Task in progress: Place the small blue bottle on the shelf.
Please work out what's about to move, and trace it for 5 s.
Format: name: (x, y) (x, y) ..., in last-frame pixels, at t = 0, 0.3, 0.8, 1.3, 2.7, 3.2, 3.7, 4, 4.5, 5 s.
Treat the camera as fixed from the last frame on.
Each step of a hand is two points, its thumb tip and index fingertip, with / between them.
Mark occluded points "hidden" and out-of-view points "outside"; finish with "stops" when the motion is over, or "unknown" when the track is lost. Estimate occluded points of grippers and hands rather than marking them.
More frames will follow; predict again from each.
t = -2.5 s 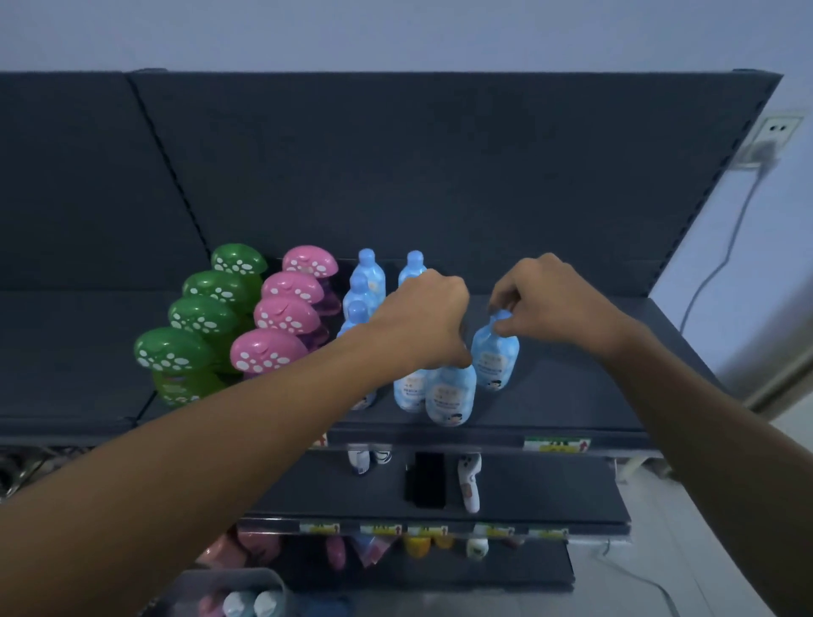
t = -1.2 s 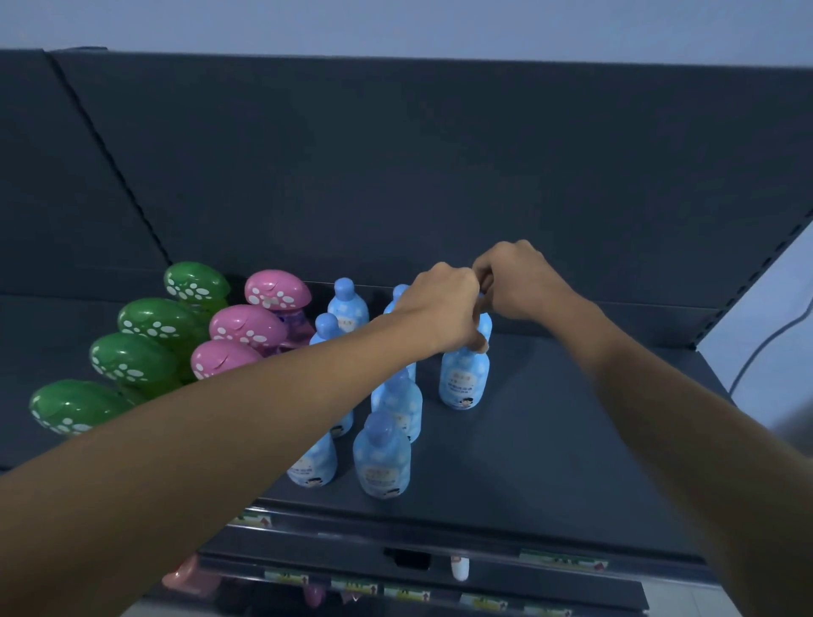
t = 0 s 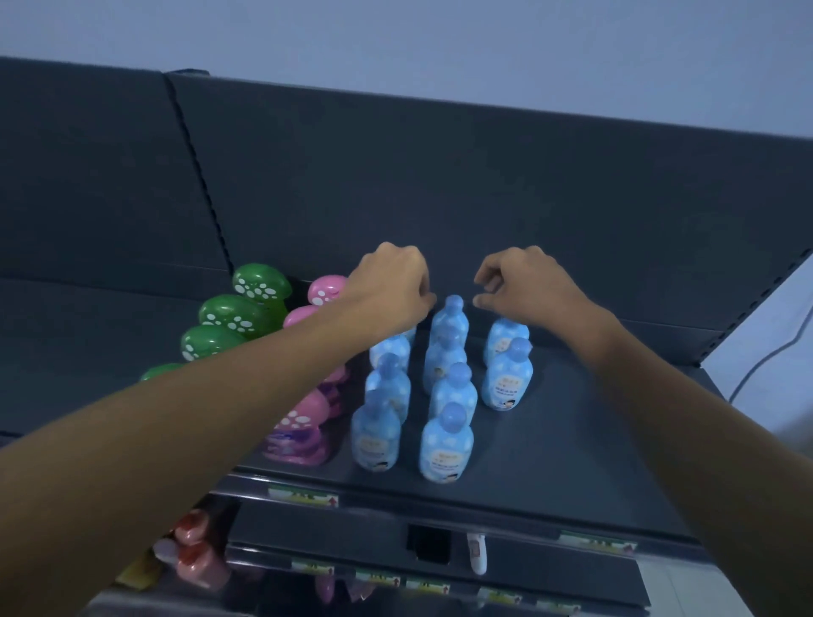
left hand: (431, 293)/(425, 299) (325, 308)/(309, 324) (70, 451)/(81, 444) outside outside outside outside outside outside outside/(96, 593)
right hand: (476, 300)/(478, 285) (388, 308)/(390, 293) (135, 469)/(157, 444) outside/(94, 606) outside outside outside outside outside outside

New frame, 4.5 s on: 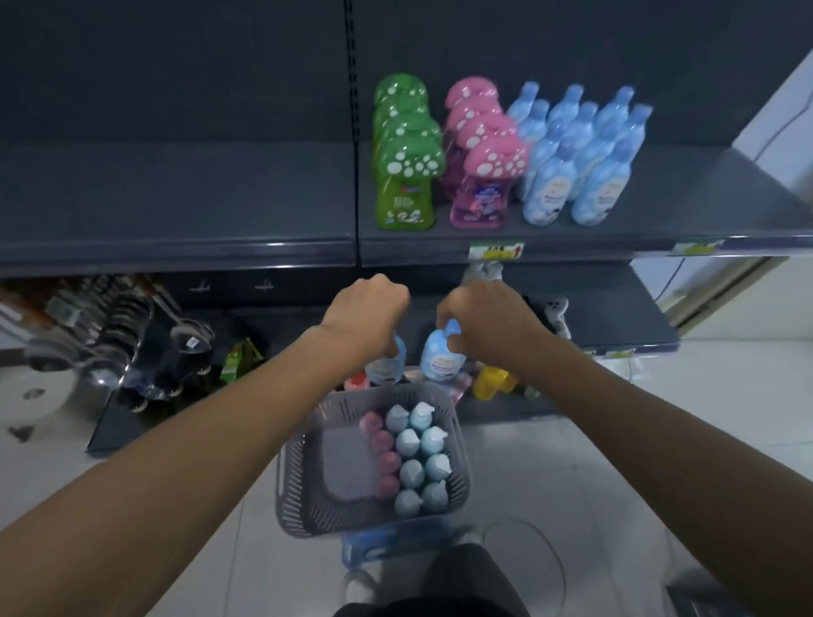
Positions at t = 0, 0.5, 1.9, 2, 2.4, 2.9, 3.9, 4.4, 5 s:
small blue bottle: (386, 361) (470, 296) (711, 176) (706, 174) (691, 174) (683, 178) (666, 178) stops
small blue bottle: (442, 354) (553, 294) (713, 154) (705, 153) (689, 149) (679, 152) (651, 152) stops
left hand: (388, 342)/(391, 317) (478, 268)/(477, 242) (708, 147)/(707, 138) (706, 145)/(705, 137) (698, 143)/(692, 136) (696, 141)/(691, 137) (657, 94)/(646, 100) (537, 115)/(527, 124) (373, 313)/(374, 312)
right hand: (457, 333)/(441, 324) (565, 264)/(547, 256) (707, 134)/(706, 120) (698, 134)/(698, 121) (680, 135)/(699, 121) (686, 132)/(693, 120) (670, 103)/(666, 98) (576, 118)/(573, 119) (428, 310)/(427, 296)

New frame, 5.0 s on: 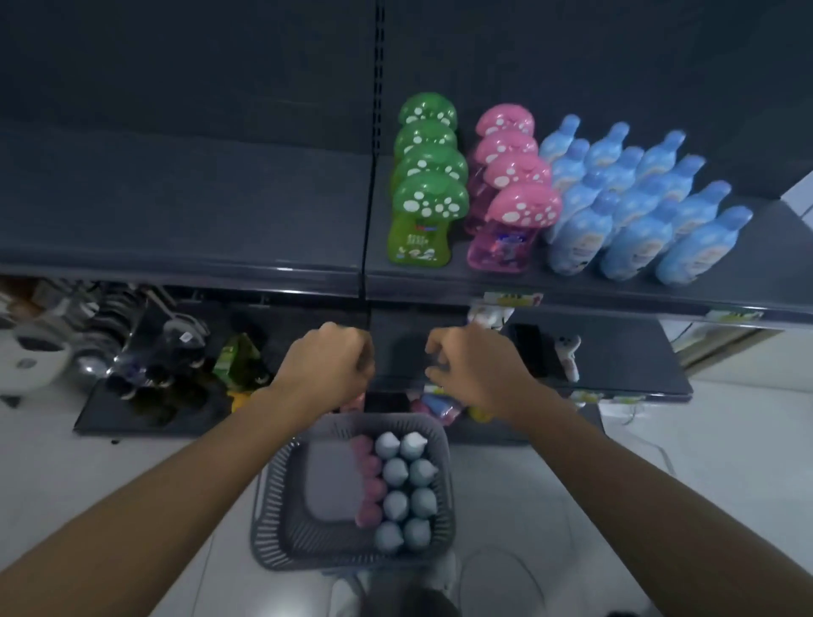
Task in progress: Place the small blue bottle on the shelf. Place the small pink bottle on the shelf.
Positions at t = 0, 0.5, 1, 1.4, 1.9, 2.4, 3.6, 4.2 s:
small pink bottle: (362, 447) (362, 447) (364, 443) (366, 444) (356, 440) (363, 413) (575, 351) (764, 302)
small pink bottle: (370, 467) (370, 467) (364, 460) (362, 465) (359, 456) (380, 435) (658, 363) outside
left hand: (368, 365)/(371, 361) (346, 454)/(346, 451) (351, 448)/(360, 436) (358, 446)/(364, 442) (352, 435)/(352, 438) (356, 409)/(356, 405) (607, 302)/(595, 301) (784, 266)/(775, 269)
right hand: (429, 368)/(430, 349) (392, 446)/(391, 438) (370, 471)/(367, 462) (370, 486)/(367, 470) (372, 460)/(370, 454) (395, 432)/(394, 423) (673, 332)/(673, 323) outside

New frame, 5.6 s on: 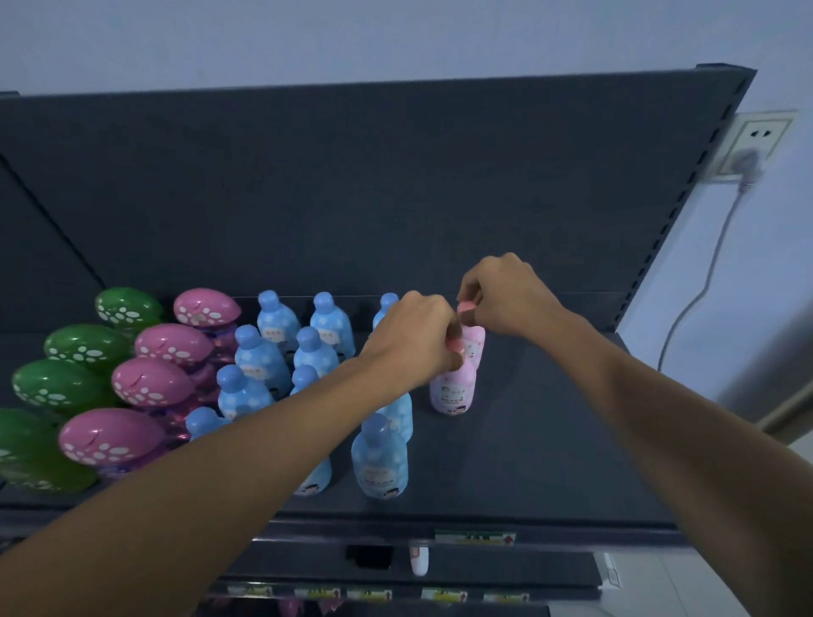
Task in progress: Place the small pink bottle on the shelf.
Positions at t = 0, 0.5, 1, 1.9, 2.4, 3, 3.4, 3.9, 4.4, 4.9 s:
small pink bottle: (452, 384) (451, 375) (450, 376) (448, 363) stops
small pink bottle: (470, 340) (464, 330) (464, 331) (455, 325) stops
left hand: (453, 350)/(455, 347) (455, 334)/(451, 337) (454, 340)/(453, 337) (261, 314)/(263, 312) outside outside outside outside outside outside
right hand: (465, 319)/(464, 310) (457, 308)/(456, 305) (454, 310)/(454, 307) (316, 318)/(315, 309) outside/(17, 435) outside outside outside outside outside

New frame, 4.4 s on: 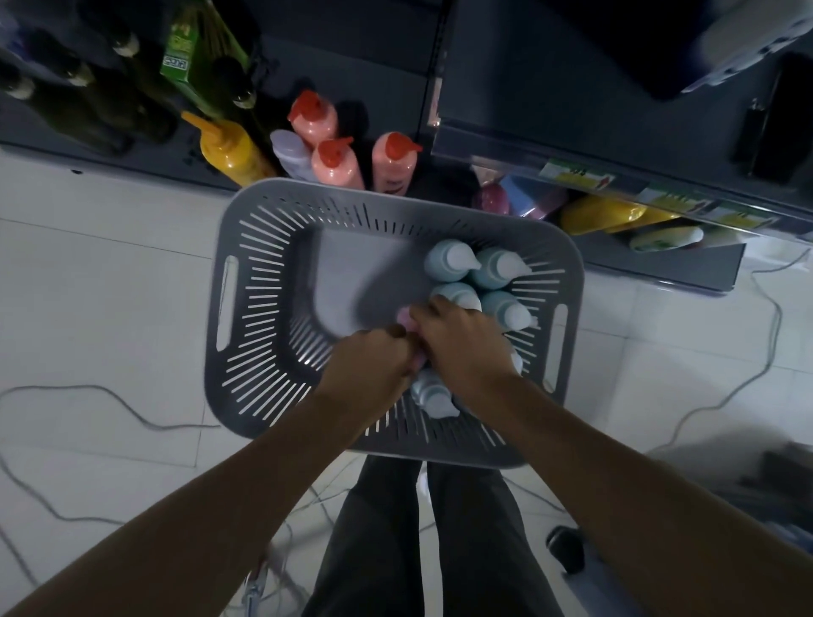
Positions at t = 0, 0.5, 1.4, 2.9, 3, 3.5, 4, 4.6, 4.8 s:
small pink bottle: (415, 359) (396, 356) hidden hidden hidden hidden hidden hidden hidden
left hand: (417, 371)/(411, 362) (399, 349)/(378, 355) unknown

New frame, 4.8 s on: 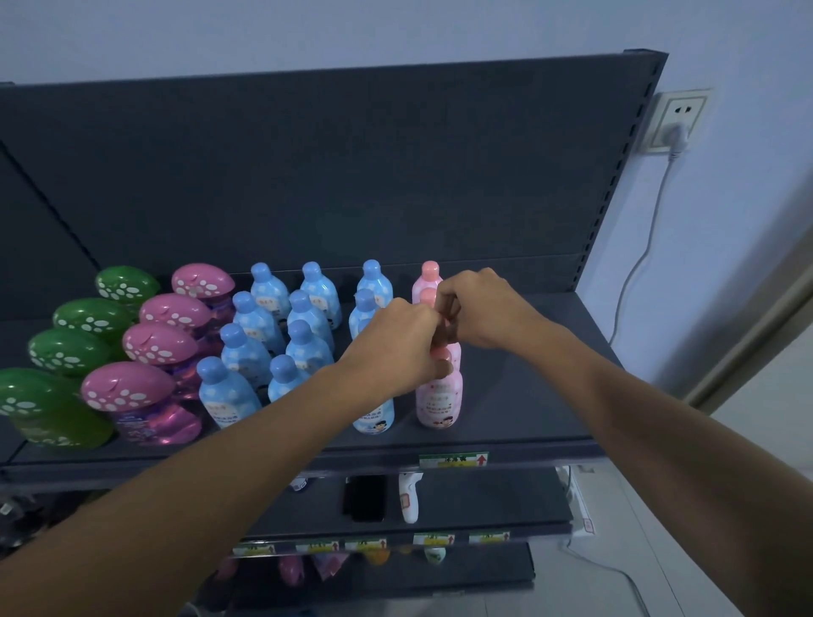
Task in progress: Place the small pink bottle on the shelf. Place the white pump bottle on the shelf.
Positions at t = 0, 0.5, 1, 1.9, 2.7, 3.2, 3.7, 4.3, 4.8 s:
small pink bottle: (438, 396) (432, 380) stops
small pink bottle: (451, 354) (431, 346) stops
pale blue bottle with white pump: outside outside outside outside outside outside outside (26, 610) (56, 580)
pale blue bottle with white pump: outside outside outside outside outside outside outside (95, 604) (140, 586)
left hand: (447, 357)/(436, 347) (384, 324)/(366, 325) (159, 381)/(147, 384) outside/(42, 612) outside outside outside (4, 592)/(10, 550) (29, 561)/(41, 514)
right hand: (445, 334)/(442, 324) (425, 318)/(409, 307) (222, 366)/(224, 357) (91, 600)/(97, 589) outside outside outside (37, 597)/(59, 556) (77, 580)/(87, 540)

